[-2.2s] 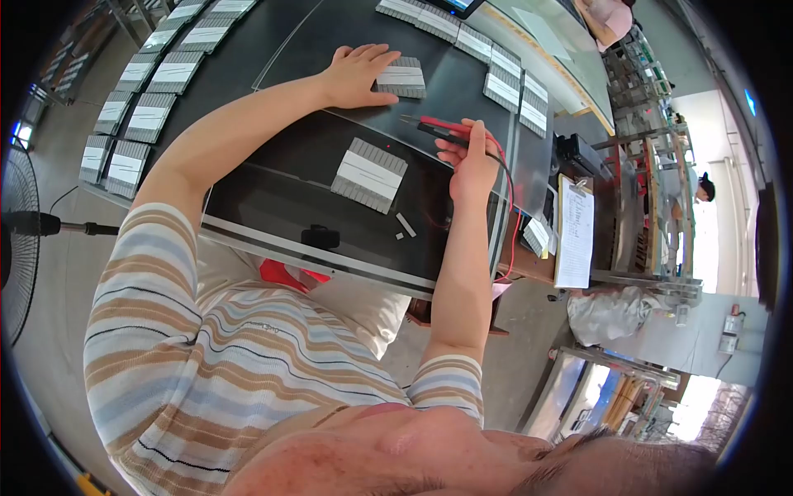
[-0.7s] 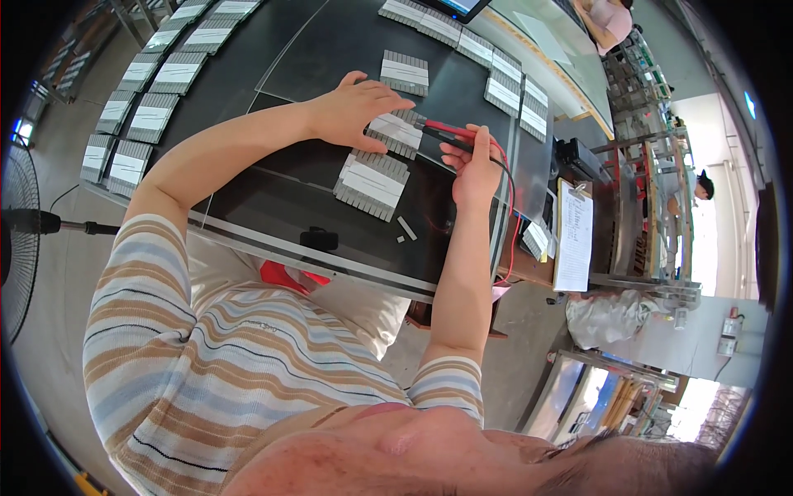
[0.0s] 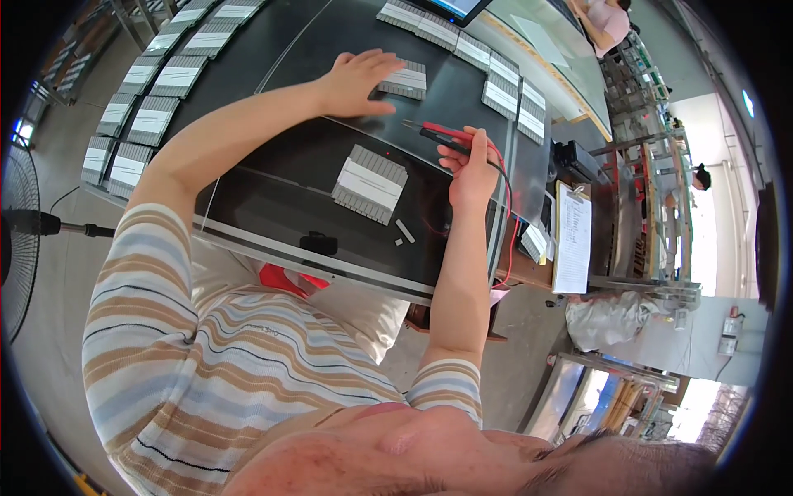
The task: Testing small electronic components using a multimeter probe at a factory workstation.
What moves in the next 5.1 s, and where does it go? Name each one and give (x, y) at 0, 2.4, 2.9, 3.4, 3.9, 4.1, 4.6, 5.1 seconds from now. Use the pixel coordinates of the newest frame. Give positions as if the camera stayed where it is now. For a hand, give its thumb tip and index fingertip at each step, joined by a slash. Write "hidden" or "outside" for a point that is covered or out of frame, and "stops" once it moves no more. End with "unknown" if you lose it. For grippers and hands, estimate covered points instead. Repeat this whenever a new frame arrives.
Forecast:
grey component strip with white tape: hidden (400, 90) (391, 124) (391, 122) (374, 184) stops
grey component strip with white tape: hidden hidden (400, 85) (400, 85) (400, 85) (400, 85) (399, 115) (401, 116)
left hand: (386, 109)/(401, 64) (383, 105)/(405, 63) (372, 140)/(400, 96) (371, 139)/(398, 95) (350, 200)/(383, 152) (379, 135)/(388, 94) (371, 138)/(381, 116) (374, 137)/(389, 109)

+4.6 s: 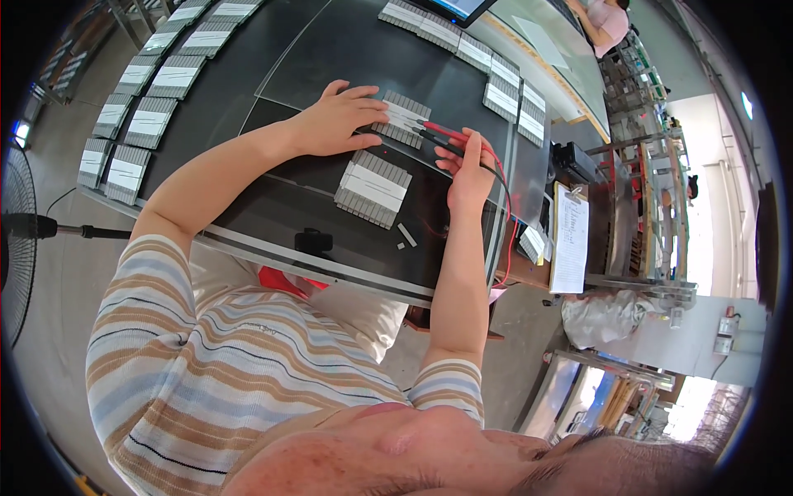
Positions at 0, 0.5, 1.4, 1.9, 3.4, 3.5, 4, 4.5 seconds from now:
grey component strip with white tape: (401, 119) (402, 120) (377, 175) (372, 188) (372, 188) (372, 188) (372, 188) hidden
grey component strip with white tape: hidden hidden hidden hidden (398, 102) (395, 119) (391, 128) (376, 186)
left hand: (372, 141)/(382, 119) (375, 140)/(390, 111) (356, 187)/(395, 140) (434, 112)/(451, 85) (383, 118)/(413, 76) (377, 137)/(406, 93) (375, 148)/(401, 100) (353, 210)/(385, 153)

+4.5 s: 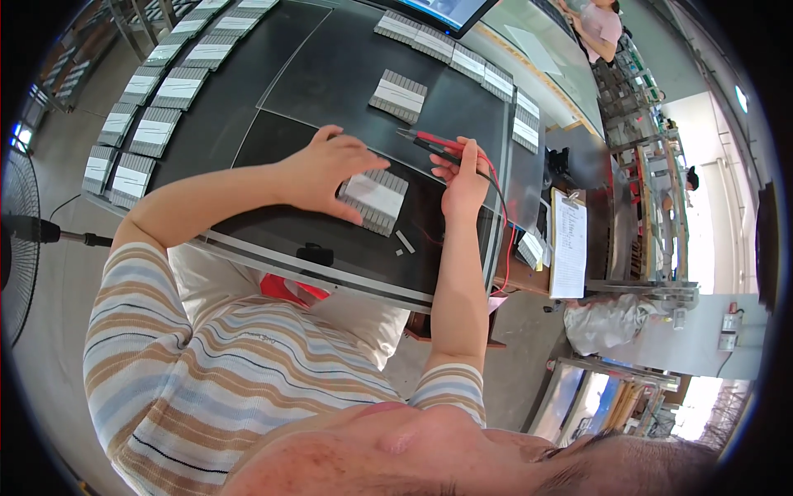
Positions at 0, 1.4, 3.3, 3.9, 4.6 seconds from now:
grey component strip with white tape: hidden (392, 142) (390, 140) (385, 166) (370, 197)
left hand: (353, 218)/(383, 163) (375, 159)/(402, 112) (369, 154)/(397, 110) (361, 185)/(392, 132) (379, 113)/(398, 69)

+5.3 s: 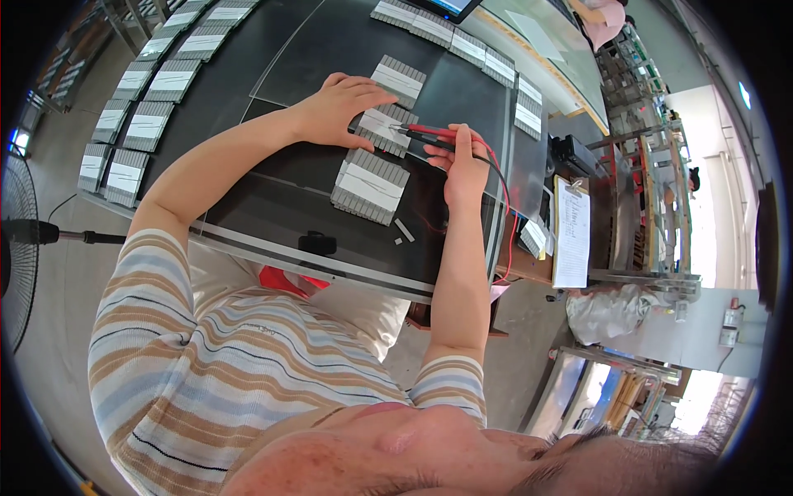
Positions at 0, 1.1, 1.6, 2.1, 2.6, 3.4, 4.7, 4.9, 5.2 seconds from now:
red and black multimeter probes: (434, 136) (447, 133) (400, 187) (378, 212) (372, 284) (382, 269) (377, 274) stops
thick stack of taped grey component strips: (369, 187) (372, 191) (317, 223) (308, 225) (302, 268) (303, 255) (284, 25) (289, 16) (298, 10)
right hand: (466, 128)/(450, 129) (482, 128)/(465, 127) (430, 152)/(419, 161) (390, 192)/(384, 193) (394, 272)/(383, 267) (420, 265)/(403, 256) (407, 271)/(393, 265) stops

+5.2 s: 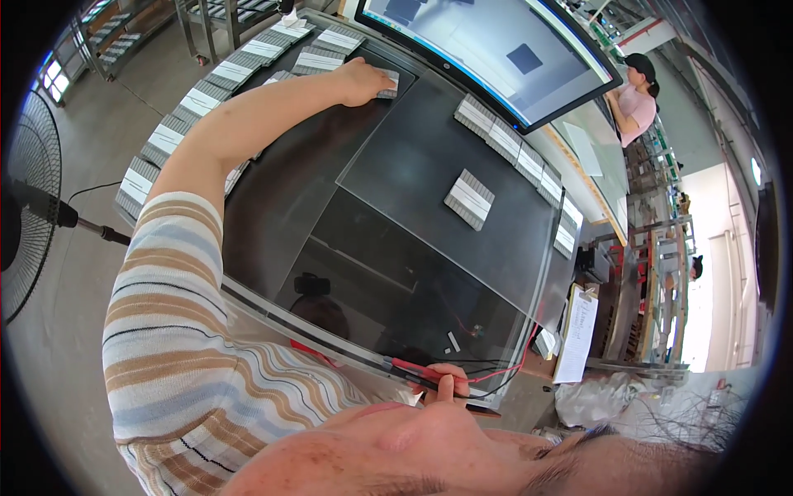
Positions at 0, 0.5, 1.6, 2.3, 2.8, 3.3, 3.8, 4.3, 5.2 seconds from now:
left hand: (368, 96)/(389, 87) (380, 90)/(400, 84) (358, 80)/(402, 62) (358, 82)/(401, 62) (315, 78)/(324, 63) (319, 76)/(326, 59) (324, 68)/(335, 51) (335, 79)/(349, 58) (336, 78)/(352, 55)

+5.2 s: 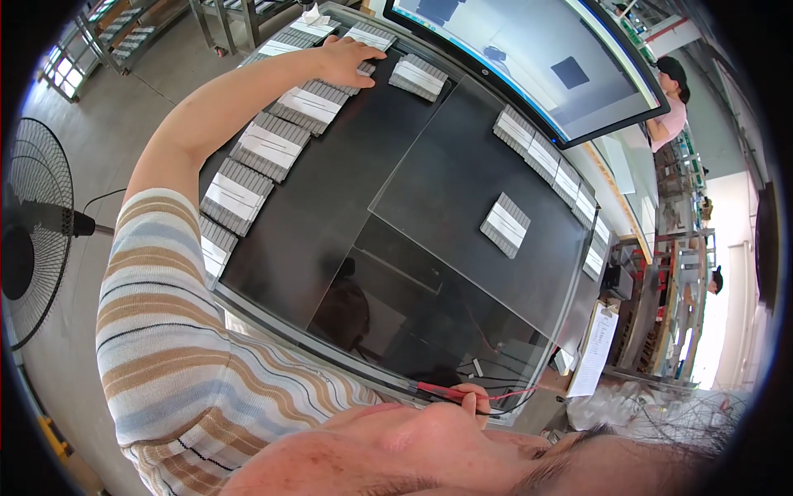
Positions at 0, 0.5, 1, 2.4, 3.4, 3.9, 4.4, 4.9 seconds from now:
left hand: (359, 82)/(375, 56) (320, 128)/(327, 102) (311, 138)/(319, 108) (327, 78)/(324, 72) (340, 64)/(349, 61) (340, 63)/(350, 60) (361, 34)/(376, 21) (358, 41)/(379, 29)

